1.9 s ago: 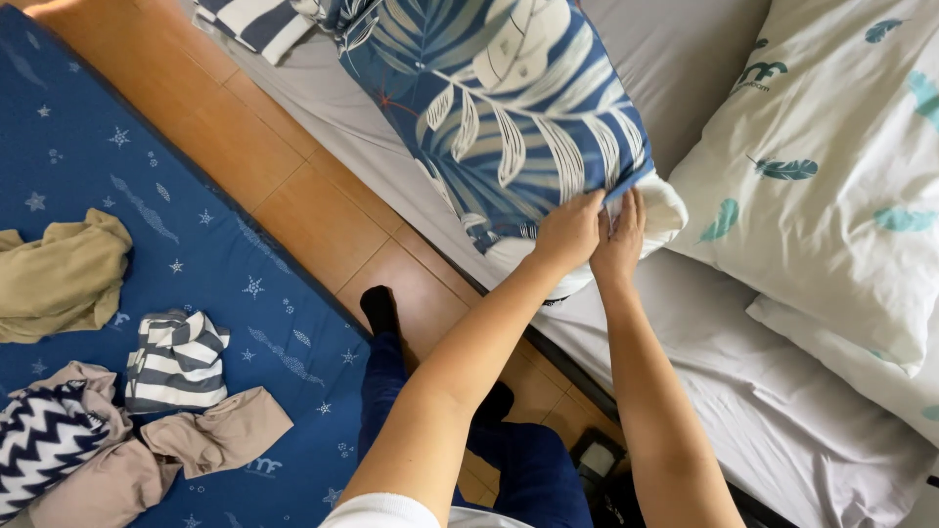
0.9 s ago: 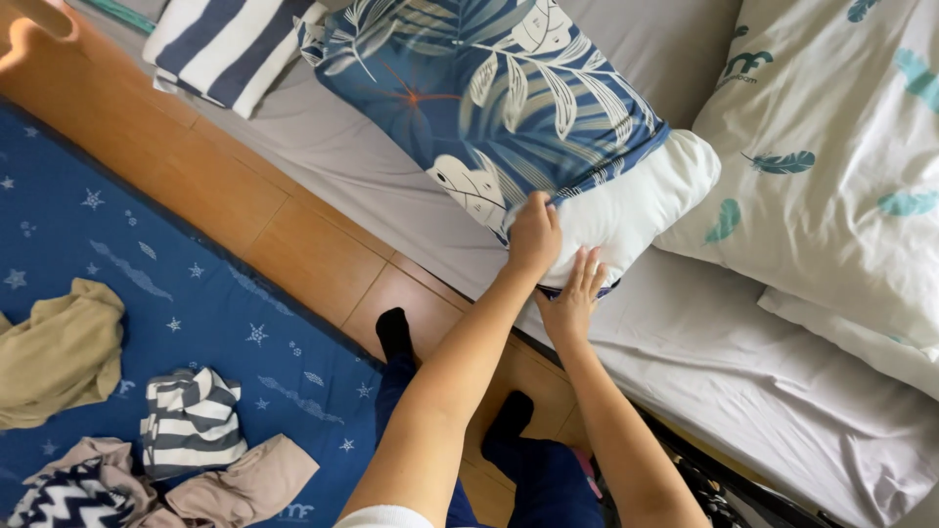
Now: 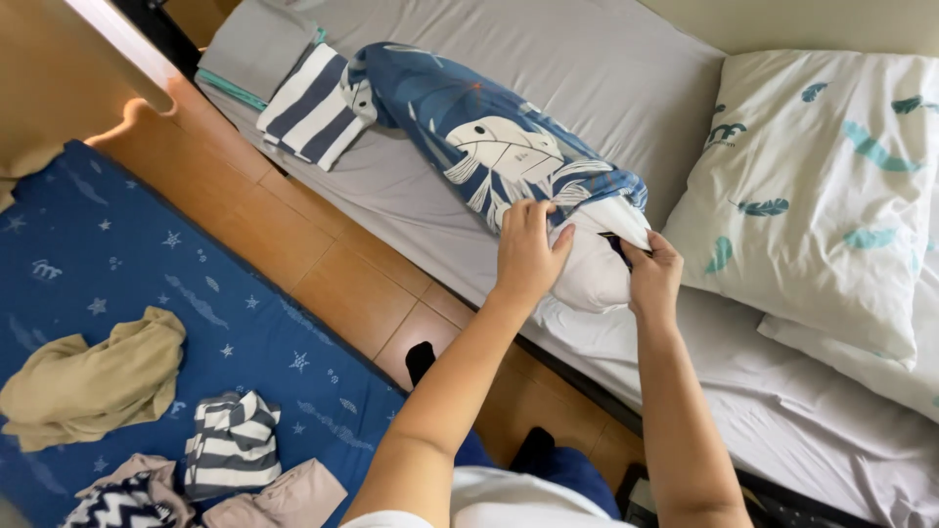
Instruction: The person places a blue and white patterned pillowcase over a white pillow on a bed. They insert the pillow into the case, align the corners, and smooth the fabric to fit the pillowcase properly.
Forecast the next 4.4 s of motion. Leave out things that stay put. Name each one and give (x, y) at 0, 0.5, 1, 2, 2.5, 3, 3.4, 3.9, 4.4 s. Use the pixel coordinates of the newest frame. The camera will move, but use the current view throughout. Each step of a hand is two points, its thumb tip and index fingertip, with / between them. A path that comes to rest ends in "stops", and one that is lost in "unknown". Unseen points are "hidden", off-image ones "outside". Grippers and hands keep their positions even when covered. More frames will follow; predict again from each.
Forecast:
blue leaf-patterned pillowcase: (491, 139) (530, 170) (503, 176) (499, 186) (517, 180) (504, 153) (491, 144) (454, 139) (431, 134)
plain white pillow: (599, 257) (592, 317) (586, 315) (585, 321) (600, 318) (595, 270) (581, 244) (537, 252) (505, 260)
left hand: (570, 231)/(554, 211) (618, 251)/(614, 246) (637, 266)/(635, 254) (622, 253)/(620, 248) (623, 269)/(646, 248) (542, 244)/(535, 241) (539, 230)/(541, 219) (549, 204)/(560, 199) (538, 180)/(553, 171)
right hand: (624, 239)/(627, 222) (629, 276)/(627, 272) (629, 274)/(624, 267) (585, 294)/(625, 260) (629, 272)/(651, 244) (600, 283)/(672, 247) (539, 277)/(618, 246) (522, 257)/(575, 228) (523, 210)/(568, 194)

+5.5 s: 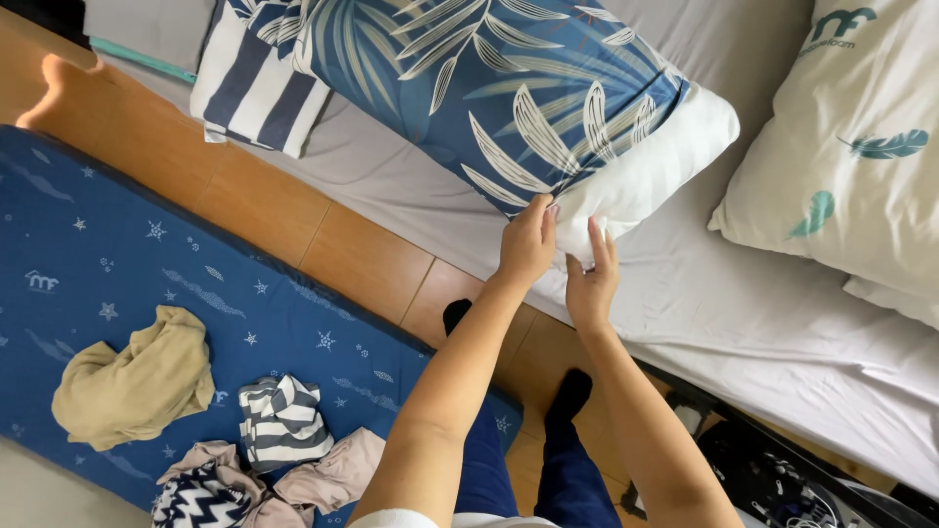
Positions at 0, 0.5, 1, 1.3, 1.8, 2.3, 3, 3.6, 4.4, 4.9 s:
blue leaf-patterned pillowcase: (491, 88) (478, 103) (509, 112) (544, 129) (567, 197) (607, 159) (561, 147) (453, 105) (431, 59) (440, 51)
plain white pillow: (646, 173) (682, 188) (631, 218) (680, 294) (637, 335) (690, 334) (641, 319) (557, 298) (534, 198) (552, 183)
left hand: (554, 209)/(552, 201) (652, 220)/(654, 202) (567, 241)/(562, 228) (624, 215)/(626, 203) (732, 303)/(745, 291) (680, 320)/(675, 295) (652, 264)/(662, 254) (630, 204)/(647, 193) (456, 201)/(443, 190) (455, 176)/(451, 173)
right hand: (568, 256)/(593, 215) (634, 233)/(638, 215) (674, 228)/(673, 197) (705, 300)/(736, 246) (651, 283)/(675, 244) (743, 282)/(763, 253) (655, 290)/(715, 245) (598, 229)/(660, 184) (536, 226)/(569, 203) (488, 241)/(537, 213)

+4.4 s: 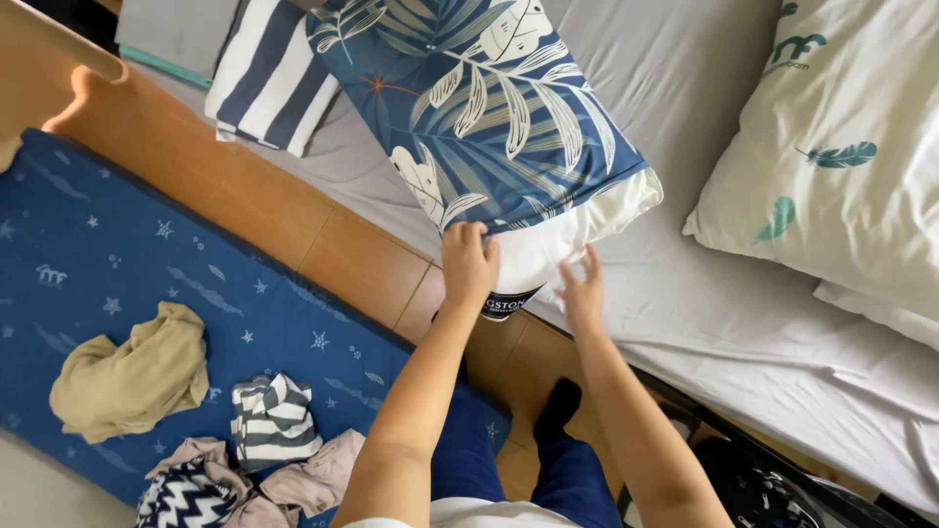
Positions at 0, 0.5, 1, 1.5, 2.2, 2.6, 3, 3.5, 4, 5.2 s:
blue leaf-patterned pillowcase: (477, 117) (486, 112) (471, 142) (423, 158) (402, 193) (381, 217) (399, 292) (487, 396) (580, 527) (507, 407)
plain white pillow: (565, 238) (581, 224) (646, 211) (611, 173) (624, 209) (609, 268) (668, 295) (788, 363) outside (677, 425)
left hand: (494, 239)/(482, 229) (494, 217)/(491, 214) (598, 262)/(607, 249) (527, 252)/(527, 229) (515, 268)/(529, 269) (501, 252)/(519, 234) (556, 284)/(573, 277) (702, 414)/(721, 413) (759, 524)/(798, 516) (470, 450)/(473, 435)
right hand: (563, 262)/(593, 241) (521, 276)/(565, 251) (593, 238)/(580, 228) (569, 244)/(581, 226) (529, 268)/(538, 224) (546, 300)/(536, 277) (544, 325)/(535, 295) (641, 373)/(652, 325) (788, 527)/(838, 488) (528, 452)/(524, 431)

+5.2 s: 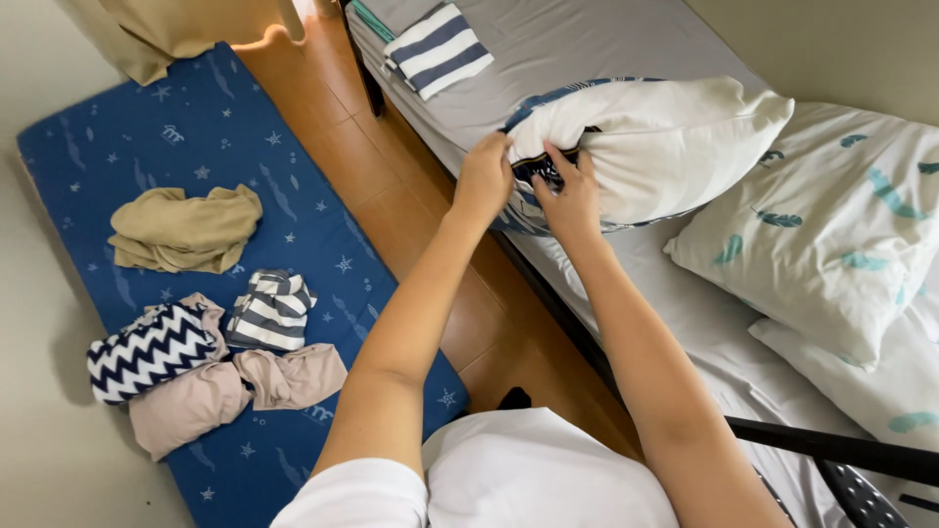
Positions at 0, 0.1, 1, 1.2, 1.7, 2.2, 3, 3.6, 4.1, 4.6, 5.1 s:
blue leaf-patterned pillowcase: (550, 106) (548, 102) (533, 112) (527, 110) (529, 78) (541, 108) (539, 119) (525, 118) (531, 106) (518, 88) (531, 74)
plain white pillow: (646, 147) (642, 148) (625, 156) (623, 156) (622, 121) (633, 157) (623, 176) (588, 172) (597, 167) (629, 138) (637, 118)
left hand: (502, 153)/(510, 140) (502, 152)/(509, 142) (483, 121)/(491, 126) (477, 121)/(485, 124) (486, 129)/(493, 106) (488, 132)/(499, 126) (493, 73)/(491, 75) (484, 133)/(487, 132) (500, 102)/(499, 104) (502, 124)/(499, 120) (506, 121)/(495, 102)
right hand: (535, 179)/(547, 142) (531, 184)/(542, 147) (530, 198)/(534, 180) (541, 202)/(540, 188) (519, 156)/(516, 142) (548, 180)/(556, 144) (545, 197)/(543, 166) (494, 199)/(490, 169) (508, 186)/(512, 159) (541, 139)/(548, 124) (543, 121)/(557, 92)

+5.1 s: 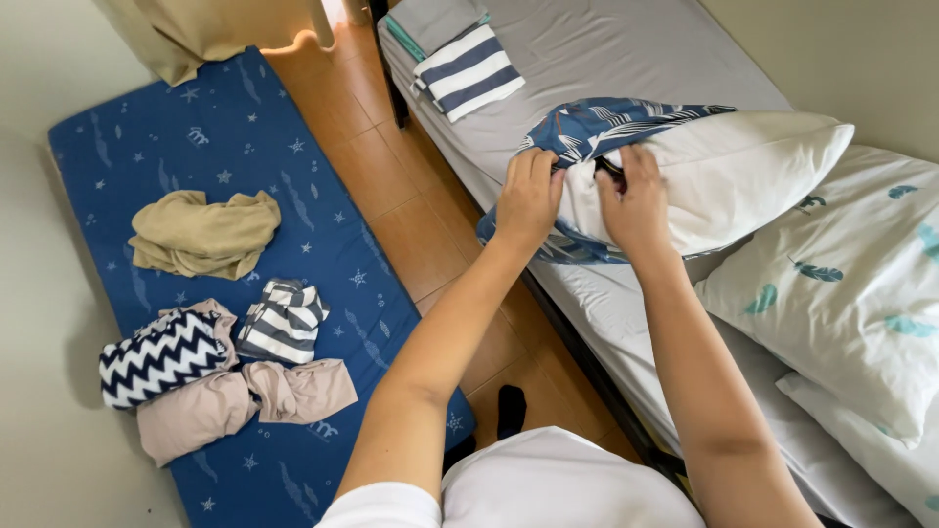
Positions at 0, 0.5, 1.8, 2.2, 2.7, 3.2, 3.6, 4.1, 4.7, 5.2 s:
blue leaf-patterned pillowcase: (594, 129) (596, 128) (537, 164) (476, 180) (468, 192) (486, 170) (499, 158) (504, 170) (578, 203) (578, 227)
plain white pillow: (704, 179) (702, 176) (637, 150) (574, 180) (561, 190) (545, 220) (504, 219) (518, 198) (576, 132) (541, 176)
left hand: (563, 174)/(554, 155) (596, 167)/(579, 158) (554, 155)/(546, 161) (522, 143)/(521, 140) (534, 141)/(533, 132) (551, 185)/(539, 177) (539, 198)/(544, 179) (530, 177)/(532, 169) (548, 131)/(529, 133) (524, 183)/(520, 180)
right hand: (601, 175)/(618, 147) (588, 216)/(625, 164) (626, 151)/(681, 101) (579, 194)/(599, 176) (540, 202)/(549, 192) (544, 177)/(538, 167) (611, 144)/(596, 146) (606, 170)/(614, 180) (643, 87)/(632, 91) (576, 127)/(573, 143)

